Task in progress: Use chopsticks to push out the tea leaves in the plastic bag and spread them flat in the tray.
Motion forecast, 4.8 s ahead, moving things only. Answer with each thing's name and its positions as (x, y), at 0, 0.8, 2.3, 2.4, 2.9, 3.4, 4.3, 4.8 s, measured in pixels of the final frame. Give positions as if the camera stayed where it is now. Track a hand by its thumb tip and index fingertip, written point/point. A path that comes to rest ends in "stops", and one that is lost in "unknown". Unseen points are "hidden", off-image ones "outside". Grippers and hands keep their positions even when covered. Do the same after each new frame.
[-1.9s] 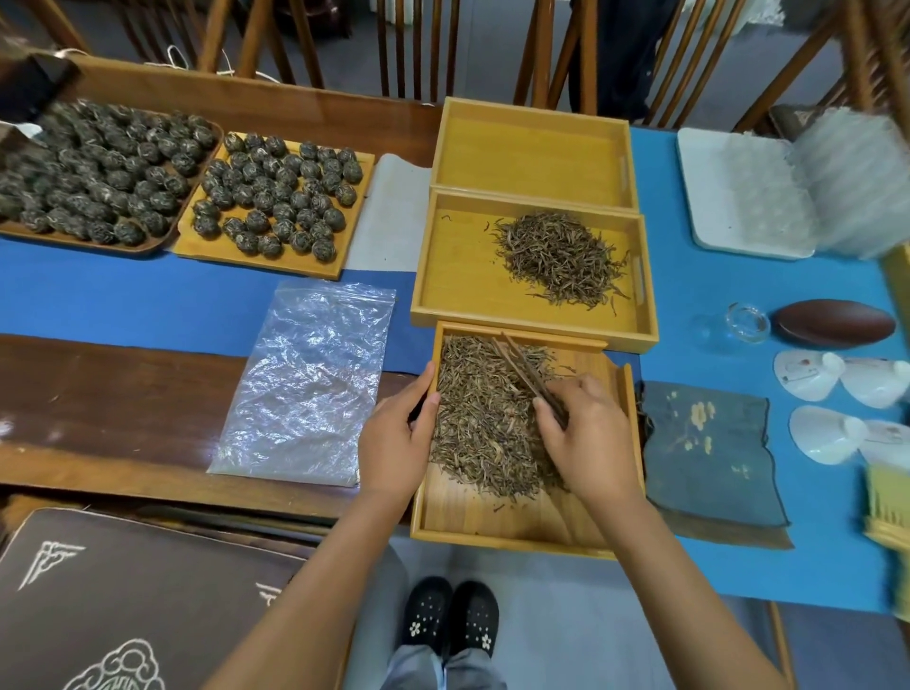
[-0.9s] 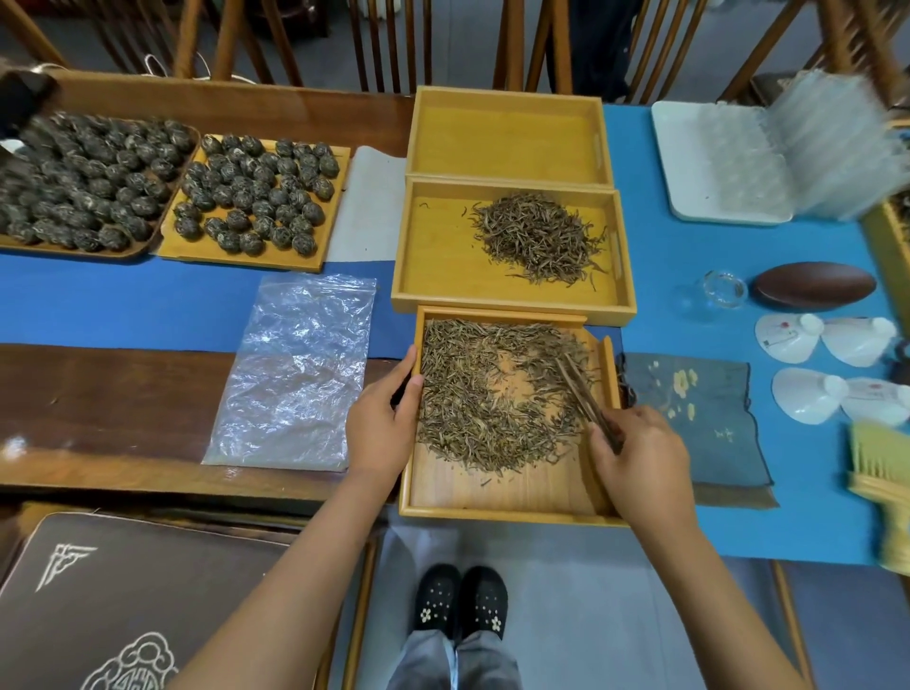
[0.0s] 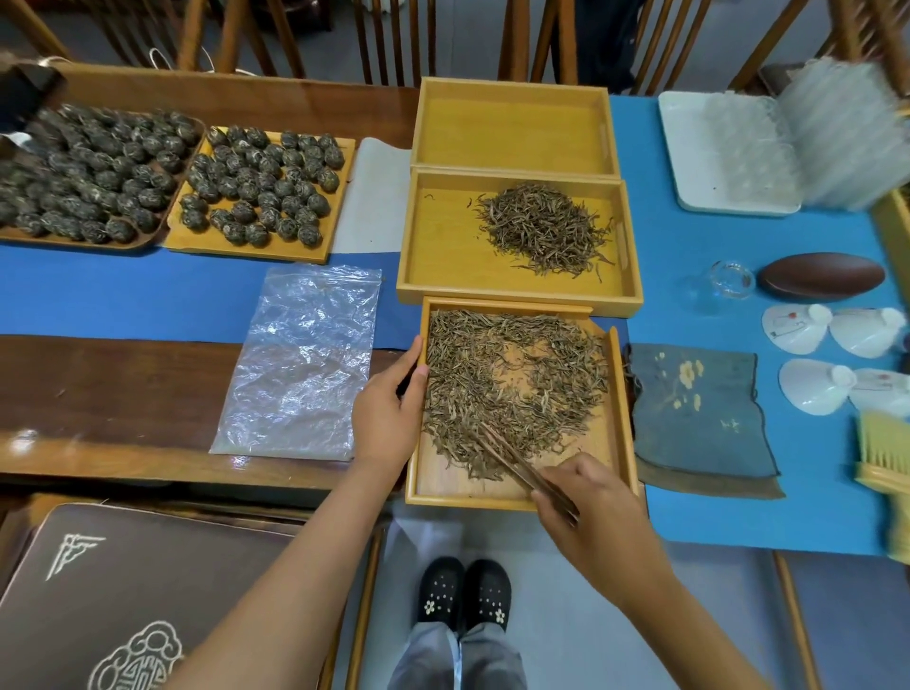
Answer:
wooden chopstick-like tea tongs: (523, 468) (551, 470) (504, 438) (519, 412) (490, 360) (497, 378) (615, 415) (628, 508)
batch of loose dried tea leaves: (508, 390) (500, 397) (499, 397) (498, 395) (492, 399) (491, 400) (501, 402) (507, 403)
right hand: (534, 498)/(533, 489) (564, 503)/(563, 493) (518, 462)/(520, 453) (528, 435)/(530, 428) (499, 375)/(503, 368) (507, 390)/(510, 375) (627, 443)/(631, 437) (641, 548)/(643, 540)

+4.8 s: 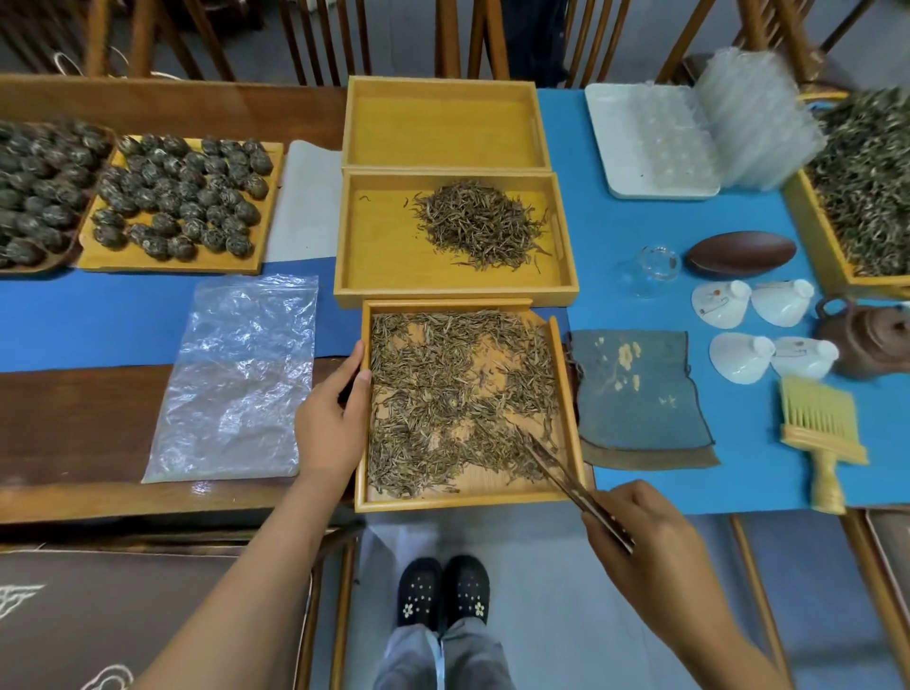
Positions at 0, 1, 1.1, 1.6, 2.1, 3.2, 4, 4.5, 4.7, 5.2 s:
wooden chopstick-like tea tongs: (574, 491) (523, 511) (540, 498) (511, 499) (494, 488) (448, 472) (469, 372) (514, 351) (513, 359) (470, 363)
right hand: (589, 528)/(590, 521) (540, 541)/(520, 509) (557, 535)/(540, 504) (530, 530)/(512, 503) (510, 509)/(509, 502) (471, 484)/(469, 476) (480, 379)/(481, 377) (522, 361)/(526, 363) (522, 372)/(527, 374) (485, 375)/(490, 379)

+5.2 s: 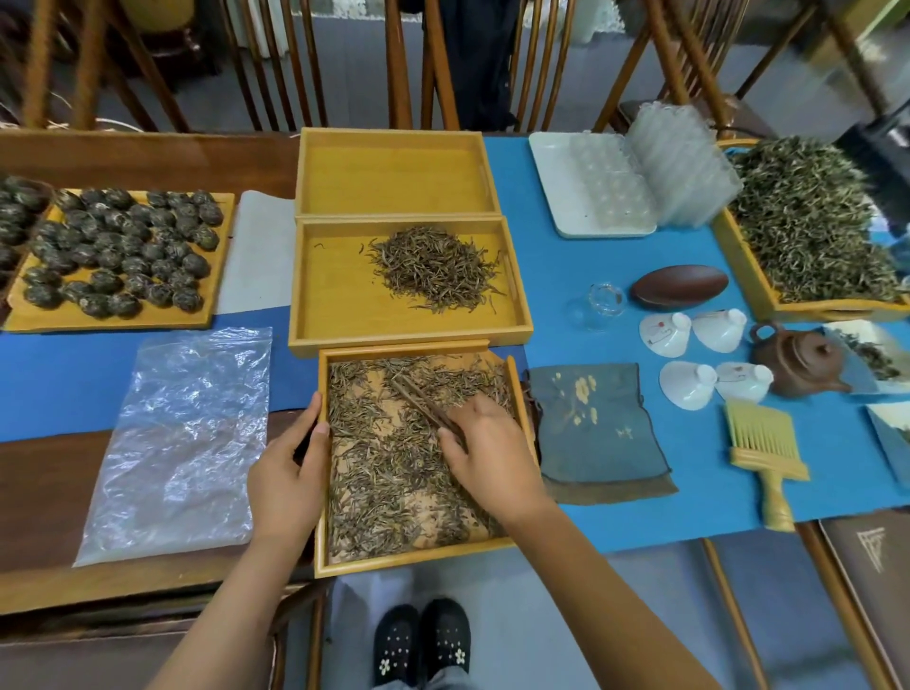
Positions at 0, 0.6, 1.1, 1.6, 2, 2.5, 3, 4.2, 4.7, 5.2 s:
wooden chopstick-like tea tongs: (429, 410) (479, 402) (514, 453) (450, 465) (417, 464) (440, 446) (476, 484) (505, 522) (511, 499) (504, 479)
right hand: (444, 421)/(450, 424) (489, 417)/(494, 421) (523, 480)/(530, 478) (468, 486)/(470, 476) (430, 480)/(433, 470) (452, 464)/(454, 456) (491, 514)/(489, 505) (519, 561)/(519, 547) (529, 536)/(529, 526) (515, 512)/(516, 504)

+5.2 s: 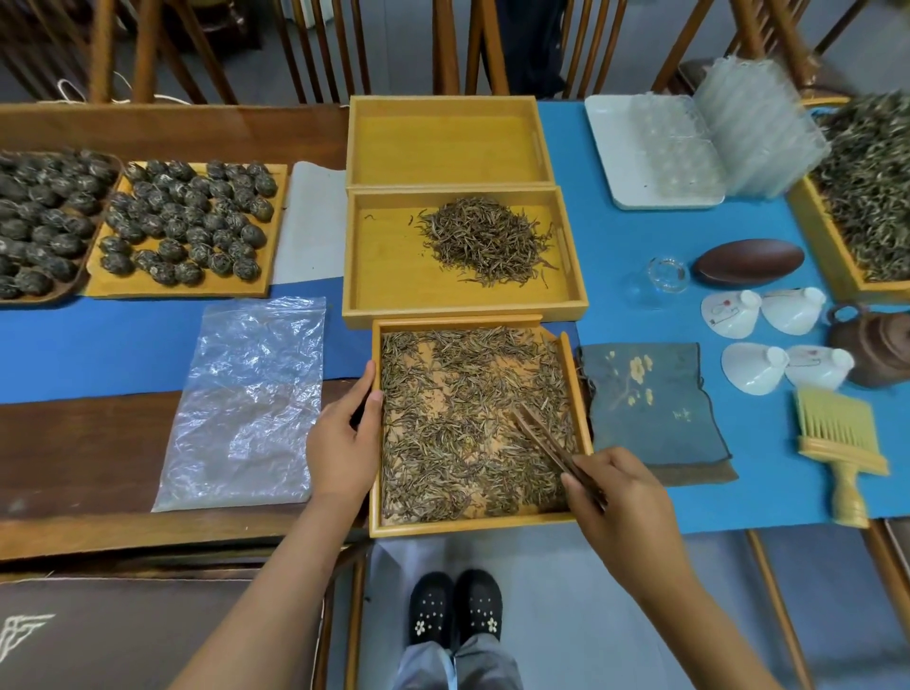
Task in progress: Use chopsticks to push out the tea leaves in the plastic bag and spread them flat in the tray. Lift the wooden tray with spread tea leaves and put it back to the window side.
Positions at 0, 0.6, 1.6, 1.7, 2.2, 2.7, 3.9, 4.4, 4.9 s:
square wooden tray: (476, 423) (475, 420) (475, 420) (475, 420) (479, 418) (479, 422) (472, 423) (452, 356) hidden
wooden chopstick-like tea tongs: (556, 452) (493, 413) (497, 402) (498, 397) (652, 391) (641, 383) (646, 405) hidden hidden
batch of loose dried tea leaves: (473, 423) (469, 419) (469, 420) (469, 421) (476, 422) (476, 422) (471, 423) (449, 355) hidden
left hand: (374, 391)/(372, 361) (373, 390)/(370, 360) (372, 390)/(370, 360) (371, 391)/(369, 361) (372, 391)/(372, 361) (371, 392)/(373, 365) (359, 397)/(363, 376) (309, 308)/(313, 294) unknown
right hand: (567, 486)/(568, 478) (502, 431)/(506, 422) (507, 417)/(510, 408) (506, 414)/(508, 403) (655, 413)/(663, 428) (640, 402)/(651, 407) (576, 411)/(560, 400) (589, 342)/(568, 322) unknown

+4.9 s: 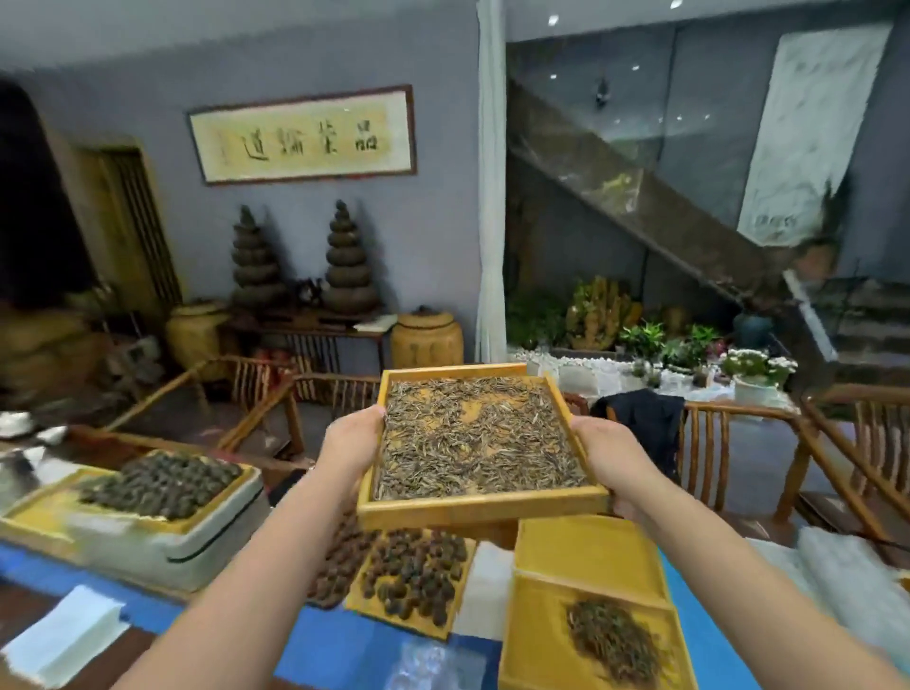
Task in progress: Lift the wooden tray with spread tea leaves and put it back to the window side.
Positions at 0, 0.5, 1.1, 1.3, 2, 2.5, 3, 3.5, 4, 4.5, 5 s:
square wooden tray: (476, 441) (285, 376) hidden hidden hidden hidden hidden hidden hidden hidden hidden
batch of loose dried tea leaves: (476, 437) (280, 368) hidden hidden hidden hidden hidden hidden hidden hidden hidden
left hand: (381, 406)/(394, 417) (146, 372)/(163, 388) unknown
right hand: (573, 418)/(559, 422) (392, 321)/(384, 344) unknown

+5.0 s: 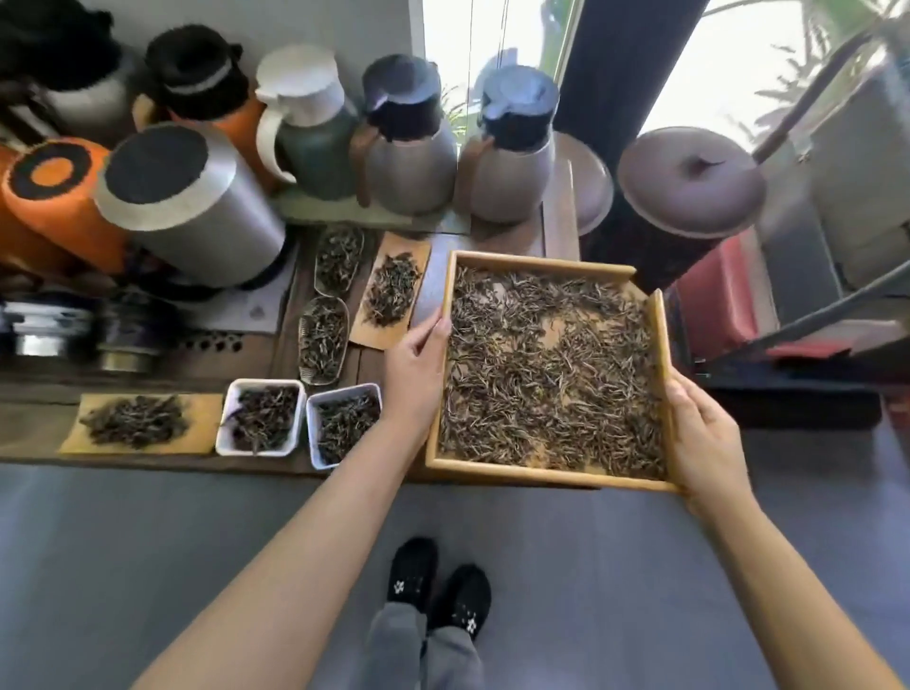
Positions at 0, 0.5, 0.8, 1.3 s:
square wooden tray: (552, 371) (541, 391) (531, 391) (508, 390)
batch of loose dried tea leaves: (550, 371) (539, 391) (531, 391) (508, 390)
left hand: (445, 321)/(441, 311) (451, 352)/(443, 340) (443, 357)/(435, 345) (419, 355)/(412, 346)
right hand: (666, 379)/(649, 361) (637, 395)/(622, 379) (624, 397)/(612, 379) (600, 398)/(592, 379)

